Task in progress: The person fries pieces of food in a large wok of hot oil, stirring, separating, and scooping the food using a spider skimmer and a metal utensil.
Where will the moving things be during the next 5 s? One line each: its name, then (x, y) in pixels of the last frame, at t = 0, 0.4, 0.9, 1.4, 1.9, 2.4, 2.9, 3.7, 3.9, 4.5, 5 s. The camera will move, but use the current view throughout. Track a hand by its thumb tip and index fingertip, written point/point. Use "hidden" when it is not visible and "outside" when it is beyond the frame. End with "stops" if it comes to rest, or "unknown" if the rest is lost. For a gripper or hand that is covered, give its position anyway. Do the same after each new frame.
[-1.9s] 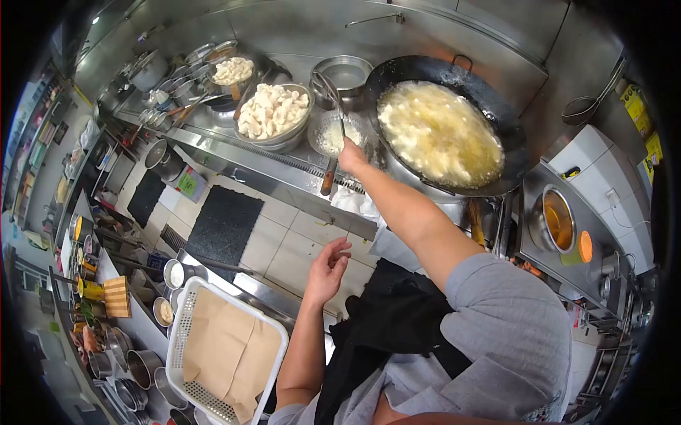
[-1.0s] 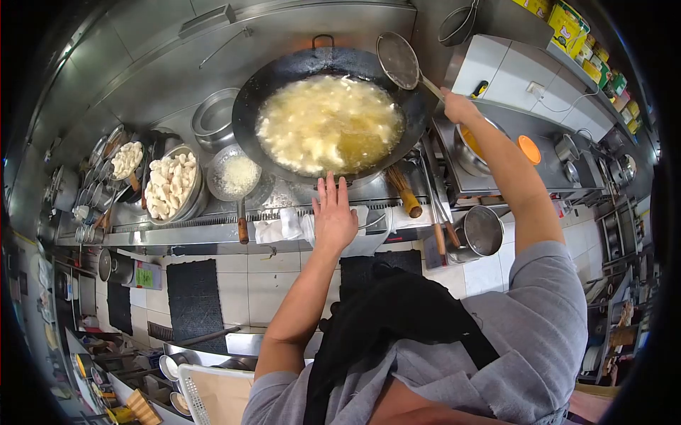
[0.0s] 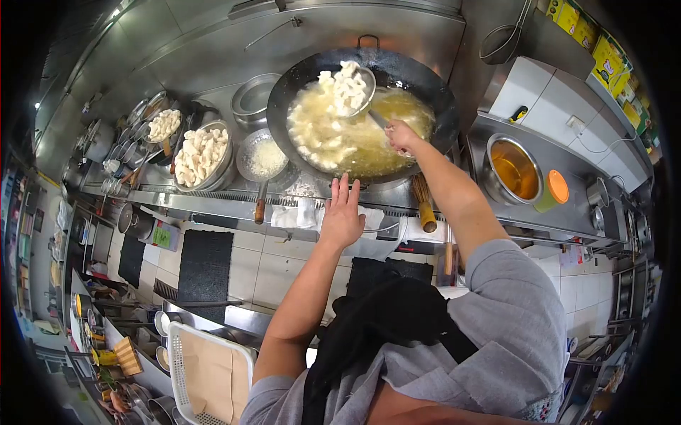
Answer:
wire mesh spider skimmer: (360, 98) (344, 85) (355, 83) (346, 84) (349, 112) (403, 91) (380, 103) (287, 98) (308, 114) (324, 110) (337, 122)
long metal spatula with wooden grip: (442, 221) (442, 221) (442, 221) (442, 221) hidden hidden hidden (460, 208) (459, 203) (467, 205) (490, 216)
left hand: (360, 217)/(355, 182) (360, 217)/(355, 182) (360, 217)/(355, 182) (360, 216)/(354, 182) (358, 217)/(354, 182) (360, 217)/(356, 182) (359, 208)/(353, 179) (274, 145)/(270, 140) (294, 151)/(295, 152) (309, 163)/(311, 163) (325, 167)/(326, 169)
right hand: (385, 132)/(385, 130) (405, 123)/(401, 110) (426, 108)/(414, 89) (388, 122)/(382, 104) (378, 158)/(378, 143) (407, 137)/(413, 120) (398, 147)/(401, 129) (460, 258)/(471, 246) (455, 252)/(463, 246) (481, 253)/(483, 246) (511, 274)/(515, 256)

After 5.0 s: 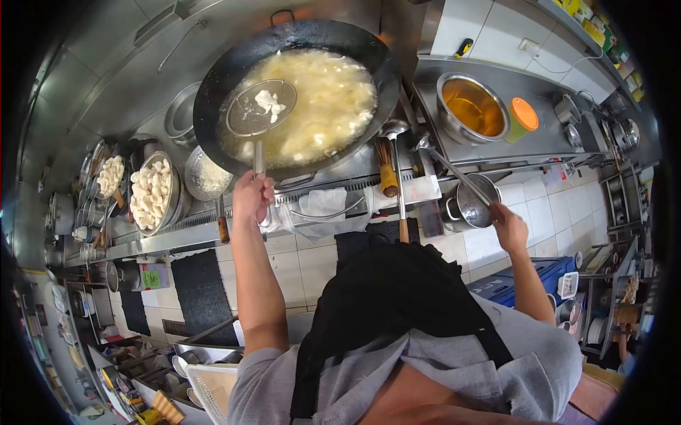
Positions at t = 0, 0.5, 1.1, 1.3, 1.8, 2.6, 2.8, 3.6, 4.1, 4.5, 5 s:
wire mesh spider skimmer: (260, 120) (261, 118) (260, 114) (257, 111) (249, 111) (251, 116) (248, 113) (246, 112) (223, 77) (213, 119) (278, 79)
long metal spatula with wooden grip: (458, 173) (350, 87) (291, 107) (307, 94) (323, 84) (323, 78) (310, 80) (323, 77) (362, 84) (419, 89) (401, 75)
left hand: (262, 172)/(263, 174) (271, 170)/(270, 171) (282, 158)/(283, 158) (278, 160)/(279, 160) (272, 166)/(271, 165) (272, 168)/(271, 168) (269, 168)/(268, 168) (260, 170)/(260, 170) (231, 135)/(228, 127) (211, 157)/(213, 157) (277, 108)/(278, 111)
right hand: (496, 223)/(496, 203) (414, 152)/(411, 119) (344, 159)/(340, 134) (371, 136)/(362, 105) (412, 110)/(385, 88) (433, 113)/(400, 87) (427, 104)/(391, 81) (415, 109)/(392, 83) (421, 134)/(417, 110) (454, 151)/(452, 134) (429, 139)/(428, 120)

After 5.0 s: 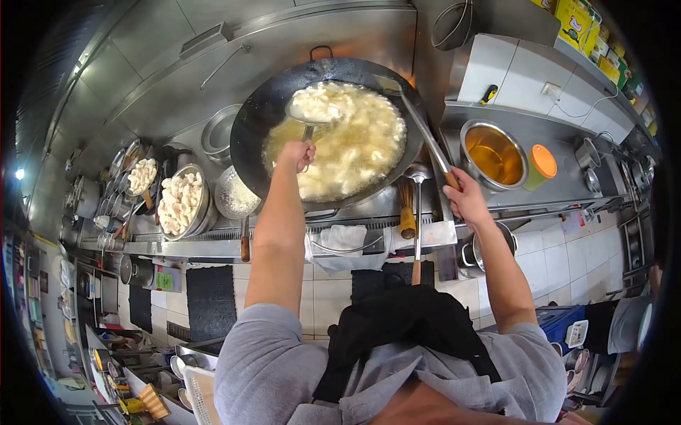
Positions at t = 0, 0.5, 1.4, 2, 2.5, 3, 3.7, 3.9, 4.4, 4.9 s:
wire mesh spider skimmer: (313, 116) (307, 113) (284, 103) (258, 178) (320, 177) (306, 135) (286, 134) (294, 133) (280, 122) (197, 167)
long metal spatula with wooden grip: (421, 127) (384, 115) (410, 140) (415, 157) (386, 167) (396, 141) (348, 147) (342, 140) (362, 146) (385, 146)
left hand: (310, 144)/(310, 147) (306, 159)/(307, 159) (278, 162)/(277, 152) (232, 212)/(234, 216) (304, 199)/(303, 204) (299, 189)/(300, 192) (295, 185)/(296, 182) (302, 185)/(301, 179) (292, 181)/(290, 172) (226, 230)/(216, 220)
right hand: (445, 187)/(447, 169) (410, 165)/(412, 143) (429, 186)/(429, 169) (432, 205)/(436, 181) (406, 216)/(410, 192) (424, 209)/(425, 174) (381, 203)/(378, 169) (367, 190)/(367, 159) (389, 218)/(392, 184) (413, 222)/(418, 188)

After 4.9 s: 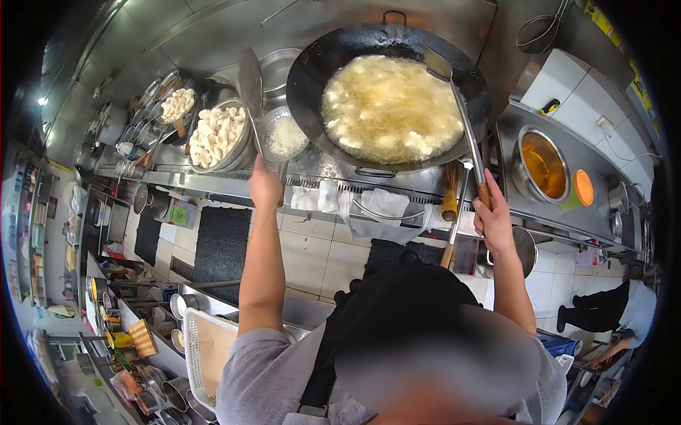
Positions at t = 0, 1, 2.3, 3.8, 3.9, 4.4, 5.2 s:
wire mesh spider skimmer: (252, 97) (261, 47) (393, 117) (372, 73) (364, 64) (281, 56) (258, 111)
long metal spatula with wooden grip: (465, 122) (494, 134) (468, 125) (426, 117) (440, 117) (498, 139) (484, 204)
left hand: (269, 169)/(261, 156) (276, 131)/(264, 110) (384, 139)/(383, 139) (362, 130)/(357, 120) (358, 124)/(354, 115) (282, 130)/(274, 114) (281, 183)/(264, 166)
right hand: (475, 204)/(485, 173) (494, 204)/(505, 176) (473, 176)/(480, 158) (441, 181)/(445, 157) (446, 176)/(452, 152) (491, 212)/(505, 186) (471, 250)/(484, 233)

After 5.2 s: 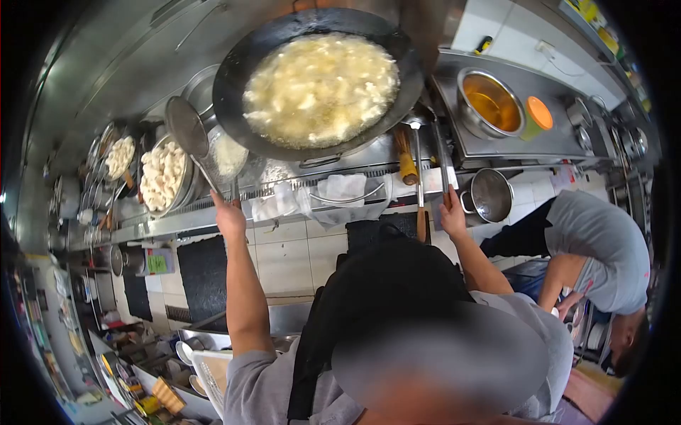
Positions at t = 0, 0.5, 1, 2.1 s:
wire mesh spider skimmer: (191, 138) (227, 156) (230, 166) (229, 164)
long metal spatula with wooden grip: (442, 157) (449, 169) (454, 190) (414, 177)
left hand: (233, 201)/(212, 191) (248, 196)/(249, 196) (259, 205)/(254, 205) (343, 255)/(339, 254)
right hand: (442, 206)/(451, 186) (452, 229)/(461, 208) (470, 249)/(477, 226) (426, 206)/(413, 190)

